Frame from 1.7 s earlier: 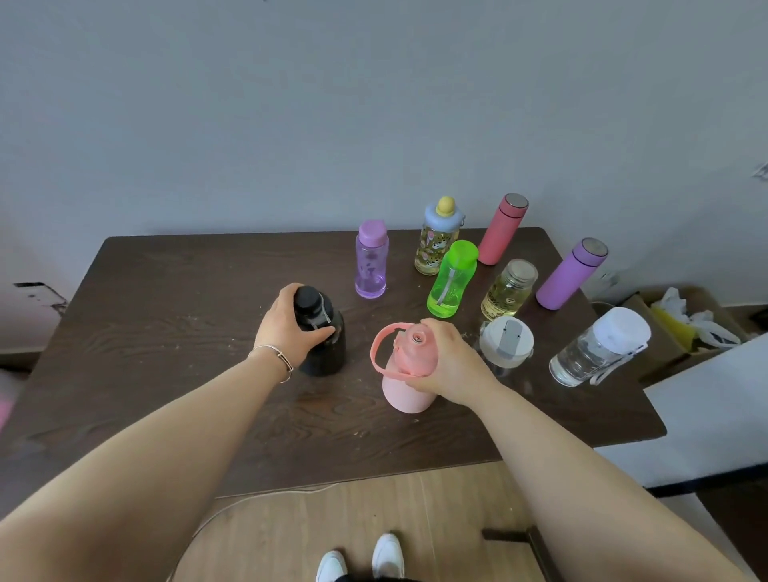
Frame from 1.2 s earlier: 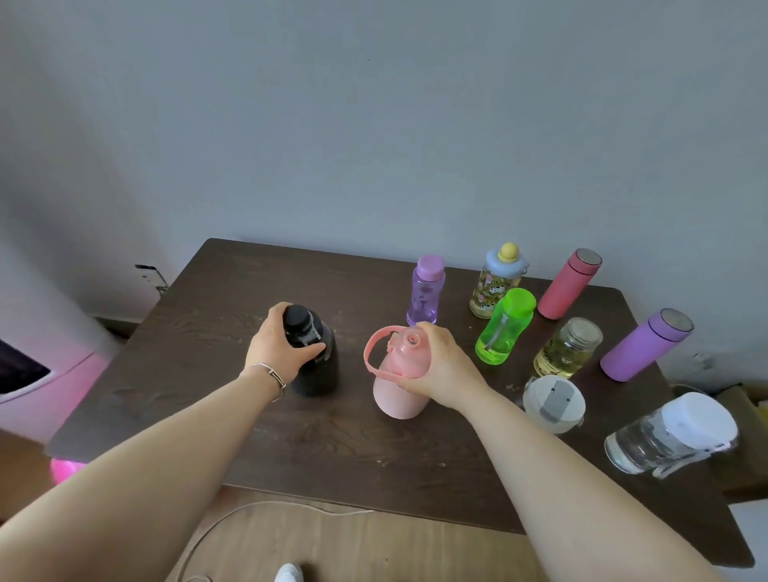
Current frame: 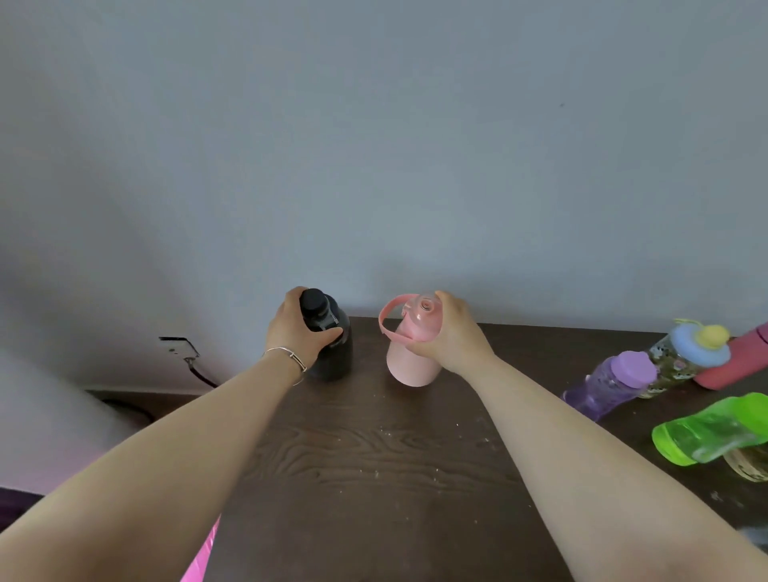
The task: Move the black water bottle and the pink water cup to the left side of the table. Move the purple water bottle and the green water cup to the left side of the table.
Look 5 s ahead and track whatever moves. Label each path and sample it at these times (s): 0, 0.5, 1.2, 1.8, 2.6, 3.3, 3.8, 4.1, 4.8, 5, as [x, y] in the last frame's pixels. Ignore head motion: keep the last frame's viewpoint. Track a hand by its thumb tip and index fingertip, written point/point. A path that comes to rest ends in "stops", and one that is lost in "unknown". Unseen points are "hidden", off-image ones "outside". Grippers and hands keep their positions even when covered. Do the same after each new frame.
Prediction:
black water bottle: [328, 337] [329, 321] stops
pink water jug with handle: [416, 342] [389, 325] stops
translucent purple water bottle: [610, 386] [610, 386] [610, 386] [610, 386] [610, 386] [610, 386] [613, 391] [591, 398] [422, 423] [373, 415]
bright green water bottle: [713, 430] [713, 430] [713, 430] [713, 430] [713, 430] [713, 430] [716, 427] [702, 416] [545, 421] [491, 416]
left hand: [339, 331]/[310, 293] [341, 312]/[315, 278] [339, 313]/[311, 268] [413, 387]/[410, 324] [631, 445]/[618, 375] [634, 405]/[629, 356] [637, 396]/[632, 352] [620, 404]/[610, 356] [445, 433]/[426, 378] [388, 426]/[364, 368]
right hand: [402, 344]/[429, 303] [375, 323]/[401, 280] [381, 327]/[408, 281] [483, 385]/[503, 344] [736, 457]/[754, 404] [726, 434]/[756, 392] [740, 437]/outside [729, 430]/[748, 380] [557, 437]/[567, 370] [494, 429]/[516, 363]

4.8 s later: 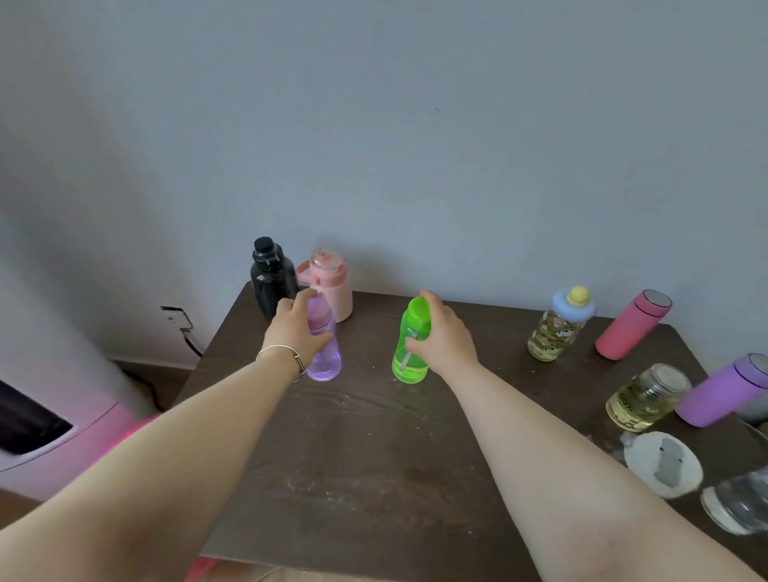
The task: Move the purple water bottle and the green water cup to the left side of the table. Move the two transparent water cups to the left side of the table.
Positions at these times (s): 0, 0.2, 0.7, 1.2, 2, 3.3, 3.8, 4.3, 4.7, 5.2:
translucent purple water bottle: [320, 338] [288, 333] [261, 324] stops
bright green water bottle: [413, 341] [374, 336] [331, 329] [315, 325] stops
tall clear cup with white lid: [739, 502] [739, 502] [739, 502] [739, 502] [739, 502] [739, 502] [739, 502] [739, 502] [739, 502] [763, 491]
left hand: [324, 334]/[315, 294] [286, 328]/[274, 287] [250, 317]/[245, 280] [256, 313]/[247, 279] [256, 320]/[249, 278] [431, 422]/[437, 361] [606, 492]/[613, 420] [679, 495]/[684, 424] [680, 500]/[675, 439] [669, 498]/[673, 437]
right hand: [408, 342]/[421, 294] [361, 334]/[385, 289] [313, 324]/[336, 288] [297, 323]/[317, 281] [299, 331]/[319, 276] [511, 451]/[538, 397] [716, 535]/[766, 497] outside outside outside

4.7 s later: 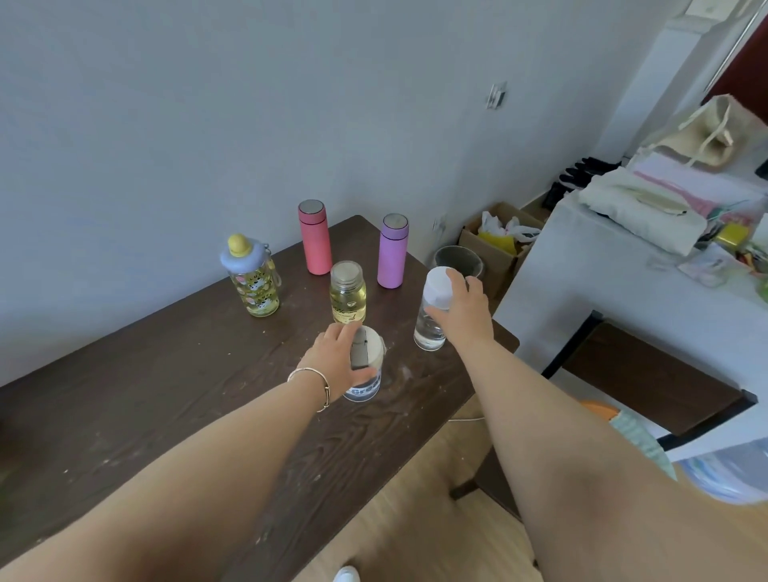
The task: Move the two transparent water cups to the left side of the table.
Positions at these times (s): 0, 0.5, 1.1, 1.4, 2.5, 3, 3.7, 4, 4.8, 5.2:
wide clear cup with white and grey lid: [365, 364] [364, 363] [343, 365] [283, 397] outside outside outside outside outside outside
tall clear cup with white lid: [434, 310] [434, 309] [419, 330] [370, 361] outside outside outside outside outside outside
left hand: [376, 372]/[359, 324] [371, 375]/[358, 323] [358, 373]/[325, 324] [297, 409]/[246, 363] outside outside outside outside outside [14, 561]/outside
right hand: [427, 306]/[450, 270] [424, 301]/[448, 270] [409, 325]/[431, 289] [362, 365]/[374, 317] outside outside outside outside outside [159, 487]/[173, 419]

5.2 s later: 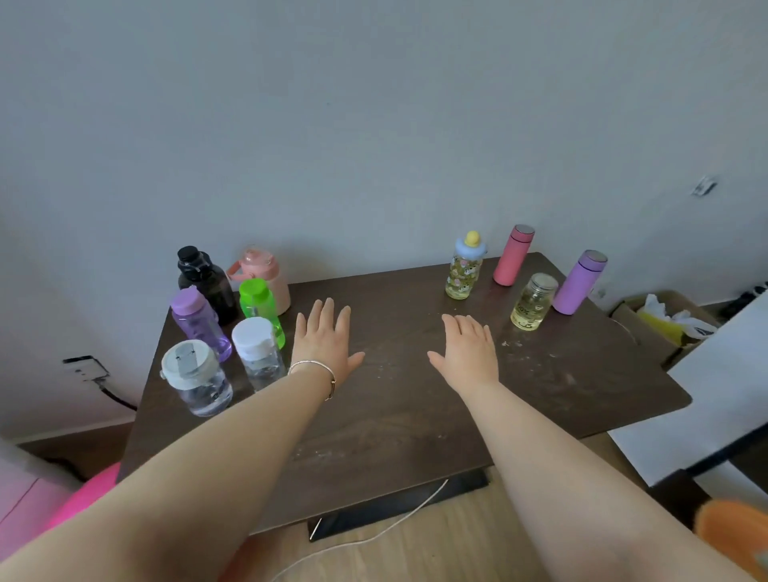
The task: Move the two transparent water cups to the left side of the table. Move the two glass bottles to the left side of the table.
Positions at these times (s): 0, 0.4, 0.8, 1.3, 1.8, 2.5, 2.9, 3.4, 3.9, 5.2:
patterned glass bottle with blue and yellow lid: [466, 266] [466, 266] [466, 266] [466, 266] [465, 265] [463, 269] [462, 277] [432, 333] [295, 395] [181, 431]
yellowish glass bottle with grey lid: [534, 302] [534, 302] [534, 302] [534, 302] [531, 301] [532, 299] [530, 297] [501, 335] [379, 381] [263, 426]
left hand: [362, 349]/[343, 303] [467, 341]/[443, 301] [489, 304]/[468, 269] [481, 272]/[457, 243] [481, 270]/[454, 259] [477, 274]/[454, 264] [476, 284]/[450, 270] [455, 344]/[419, 329] [318, 403]/[275, 391] [199, 441]/[161, 423]
right hand: [431, 350]/[448, 314] [535, 343]/[551, 314] [549, 319]/[568, 293] [531, 292]/[553, 266] [523, 295]/[539, 274] [524, 292]/[539, 272] [521, 289]/[538, 265] [492, 331]/[503, 297] [362, 382]/[373, 337] [237, 430]/[255, 383]

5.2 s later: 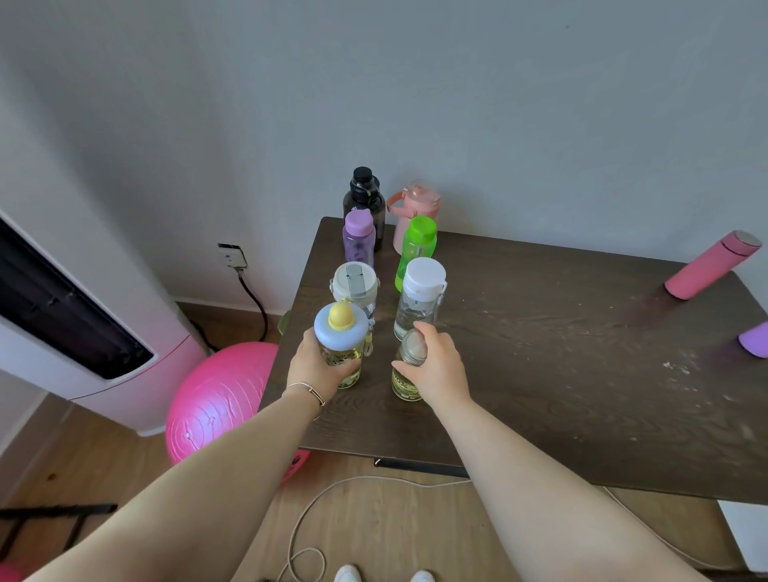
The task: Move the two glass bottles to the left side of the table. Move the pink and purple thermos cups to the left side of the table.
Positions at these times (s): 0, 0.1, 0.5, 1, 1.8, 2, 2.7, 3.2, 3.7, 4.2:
left hand: [358, 361]/[326, 333] [359, 360]/[327, 331] [359, 363]/[325, 330] [356, 391]/[319, 354] [587, 443]/[569, 382] [671, 433]/[661, 369] [731, 337]/[730, 290] [716, 307]/[713, 266] [728, 282]/[708, 259] [730, 275]/[707, 263]
right hand: [393, 363]/[415, 324] [392, 363]/[414, 324] [394, 367]/[416, 326] [423, 394]/[455, 337] [676, 454]/[706, 406] [760, 464]/outside outside outside outside outside

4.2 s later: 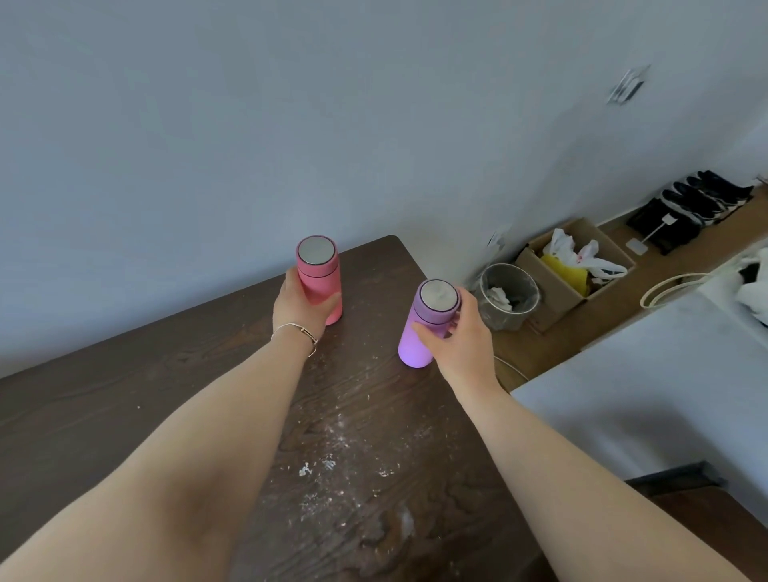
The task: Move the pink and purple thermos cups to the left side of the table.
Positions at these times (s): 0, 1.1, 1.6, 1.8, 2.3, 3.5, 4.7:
pink thermos: [320, 281] [192, 457] outside outside outside outside outside
purple thermos: [427, 323] [345, 417] outside outside outside outside outside
left hand: [338, 294]/[311, 284] [210, 499]/[175, 451] outside outside outside unknown
right hand: [414, 328]/[448, 288] [297, 474]/[349, 409] outside outside outside unknown

